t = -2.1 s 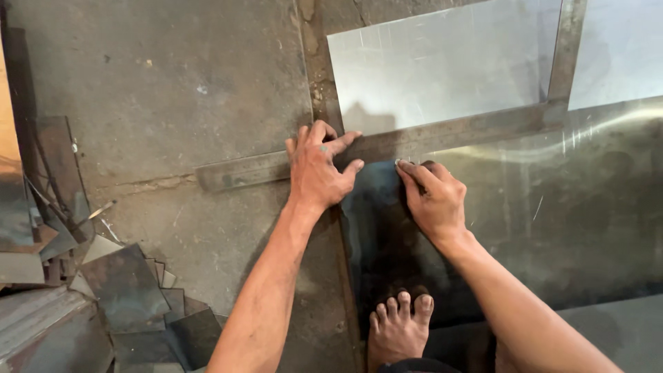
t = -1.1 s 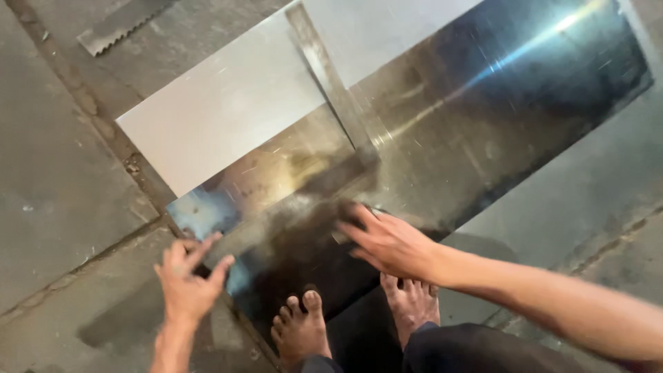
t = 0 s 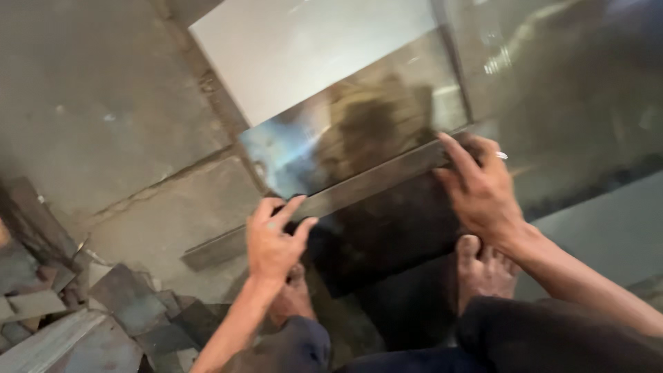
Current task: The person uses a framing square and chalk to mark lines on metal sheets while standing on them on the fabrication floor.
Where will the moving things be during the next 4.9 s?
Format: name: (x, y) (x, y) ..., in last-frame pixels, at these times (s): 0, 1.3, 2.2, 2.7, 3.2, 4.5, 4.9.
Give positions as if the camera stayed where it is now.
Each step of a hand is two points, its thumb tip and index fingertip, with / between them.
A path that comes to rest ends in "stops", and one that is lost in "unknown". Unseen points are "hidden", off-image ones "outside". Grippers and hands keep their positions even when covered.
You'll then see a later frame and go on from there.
steel framing square: (357, 186) (356, 192) (355, 192) (358, 192) (343, 193) (316, 181) (319, 180)
thin yellow chalk marker: hidden (354, 211) (343, 218) (344, 216) (345, 281) hidden hidden
left hand: (313, 222)/(301, 200) (310, 223)/(301, 200) (309, 226)/(300, 202) (309, 225)/(300, 201) (294, 227)/(282, 205) (236, 96)/(260, 73) (238, 102)/(262, 79)
right hand: (437, 175)/(440, 139) (356, 217)/(352, 206) (348, 223)/(343, 216) (348, 223)/(343, 213) (333, 310)/(356, 290) (388, 327)/(413, 319) (381, 333)/(408, 324)

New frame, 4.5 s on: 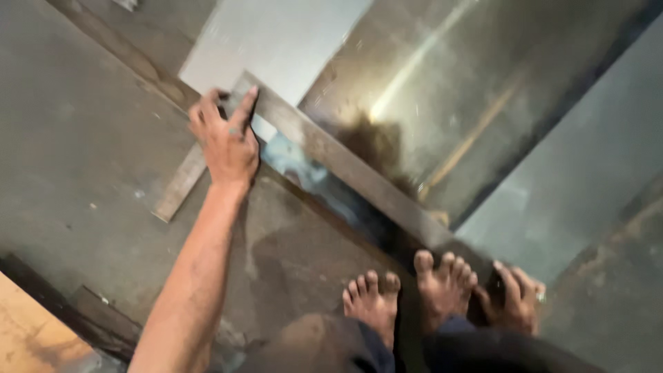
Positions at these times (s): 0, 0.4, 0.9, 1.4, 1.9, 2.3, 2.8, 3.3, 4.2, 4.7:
steel framing square: (347, 166) (350, 163) (343, 158) (348, 170) (344, 164) (350, 165) (357, 159) (349, 155) (363, 159) (369, 169)
left hand: (243, 118)/(258, 84) (247, 123)/(261, 90) (240, 123)/(255, 88) (254, 119)/(254, 88) (305, 141)/(250, 91) (250, 124)/(263, 88) (255, 113)/(265, 80) (256, 109)/(266, 75) (266, 105)/(266, 72) (315, 129)/(264, 79)
right hand: (478, 280)/(500, 259) (475, 288)/(498, 265) (481, 297)/(506, 274) (414, 199)/(404, 179) (436, 218)/(395, 180) (487, 278)/(497, 255) (488, 289)/(511, 269) (491, 295)/(515, 273) (501, 267)/(519, 244) (339, 133)/(317, 98)

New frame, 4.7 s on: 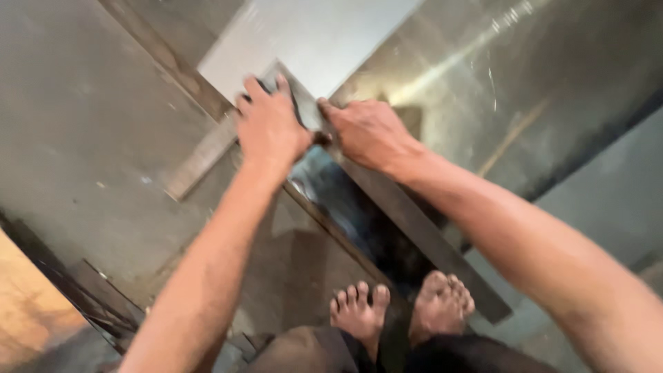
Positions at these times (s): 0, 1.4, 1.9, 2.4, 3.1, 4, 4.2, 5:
steel framing square: (373, 181) (207, 13) (73, 43) (89, 24) (92, 30) (107, 81) (110, 92) (116, 74)
thin yellow chalk marker: hidden (425, 238) hidden hidden outside hidden hidden outside
stack of small heat-tinted metal sheets: (36, 311) (36, 311) (36, 311) (36, 311) outside outside outside (468, 6)
left hand: (323, 135)/(276, 78) (237, 128)/(203, 137) (105, 87)/(67, 109) (105, 94)/(64, 95) (97, 96)/(58, 92) (132, 99)/(117, 101) (126, 95)/(75, 91) (159, 194)/(112, 179)
right hand: (347, 140)/(329, 102) (414, 245)/(416, 218) unknown

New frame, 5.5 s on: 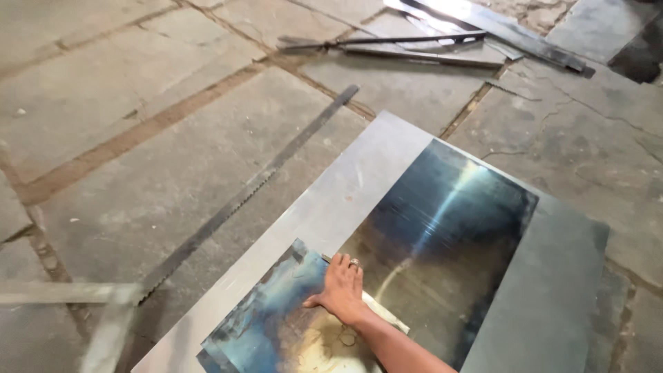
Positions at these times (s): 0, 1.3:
steel framing square: (109, 337) outside
thin yellow chalk marker: (326, 258) (400, 364)
stack of small heat-tinted metal sheets: (295, 332) outside
left hand: (189, 331)/(164, 324) outside
right hand: (307, 304)/(336, 264) (380, 354)/(370, 350)

